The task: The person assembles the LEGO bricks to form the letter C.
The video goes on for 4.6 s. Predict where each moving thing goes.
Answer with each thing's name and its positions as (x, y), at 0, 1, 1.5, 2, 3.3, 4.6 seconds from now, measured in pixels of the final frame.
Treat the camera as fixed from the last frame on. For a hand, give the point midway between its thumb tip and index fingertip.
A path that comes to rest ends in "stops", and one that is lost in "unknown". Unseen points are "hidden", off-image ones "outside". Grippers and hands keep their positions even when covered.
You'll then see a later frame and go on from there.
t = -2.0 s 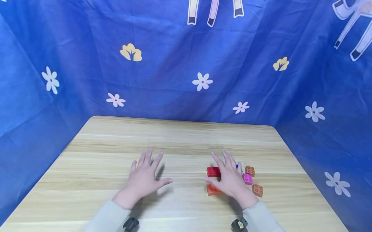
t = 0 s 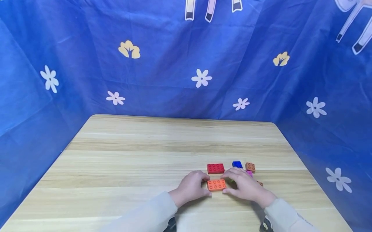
orange 2x4 brick: (216, 185) (207, 177) (193, 174) (183, 176) stops
left hand: (201, 188) (191, 179) (176, 176) (167, 177) stops
right hand: (212, 186) (202, 177) (189, 175) (179, 177) (176, 175) (221, 178)

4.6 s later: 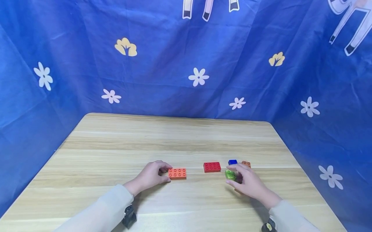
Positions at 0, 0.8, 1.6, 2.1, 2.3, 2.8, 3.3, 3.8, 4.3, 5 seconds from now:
brown 2x2 brick: hidden (241, 186) (237, 180) (215, 175) (206, 175) (192, 170) (187, 171) stops
right hand: (217, 176) (230, 188) (226, 182) (203, 177) (195, 175) (180, 171) (175, 171) (174, 171) (176, 171) (200, 171)

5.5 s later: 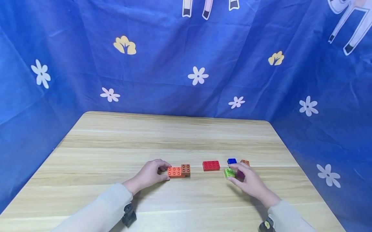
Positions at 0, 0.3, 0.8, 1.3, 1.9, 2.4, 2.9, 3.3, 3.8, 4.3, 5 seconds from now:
brown 2x2 brick: (252, 182) (252, 182) (252, 182) (252, 182) (250, 172) (232, 164) (211, 161) (196, 161) (180, 164) (172, 168) (168, 168)
right hand: (219, 173) (227, 177) (239, 181) (244, 184) (242, 175) (224, 166) (202, 163) (187, 162) (170, 165) (161, 170) (158, 171)

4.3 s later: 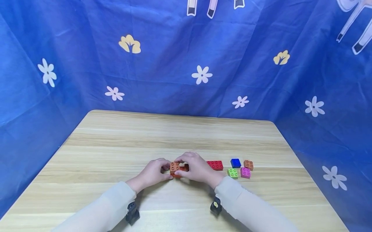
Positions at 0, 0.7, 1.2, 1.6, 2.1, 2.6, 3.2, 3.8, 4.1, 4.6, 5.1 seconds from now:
right hand: (165, 169) (161, 170) (162, 170) (161, 170) (162, 171) (161, 171) (162, 171) (161, 171) (168, 168) (187, 170) (207, 171)

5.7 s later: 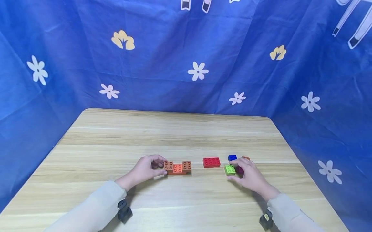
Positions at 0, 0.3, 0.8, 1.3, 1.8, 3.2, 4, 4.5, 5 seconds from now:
lime green 2x2 brick: (230, 169) (230, 169) (229, 167) (211, 163) (190, 161) (169, 164) stops
right hand: (219, 171) (220, 171) (219, 168) (201, 164) (179, 162) (157, 167) stops

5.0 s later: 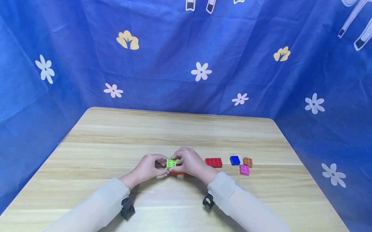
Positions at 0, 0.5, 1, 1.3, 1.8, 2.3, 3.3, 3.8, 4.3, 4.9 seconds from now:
magenta 2x2 brick: (244, 170) (244, 170) (244, 170) (244, 170) (244, 170) (244, 170) (244, 169) (243, 170) (235, 164) (210, 160)
right hand: (160, 166) (160, 166) (163, 165) (177, 164) (202, 162) (222, 165) (236, 172) (235, 173) (226, 167) (201, 162)

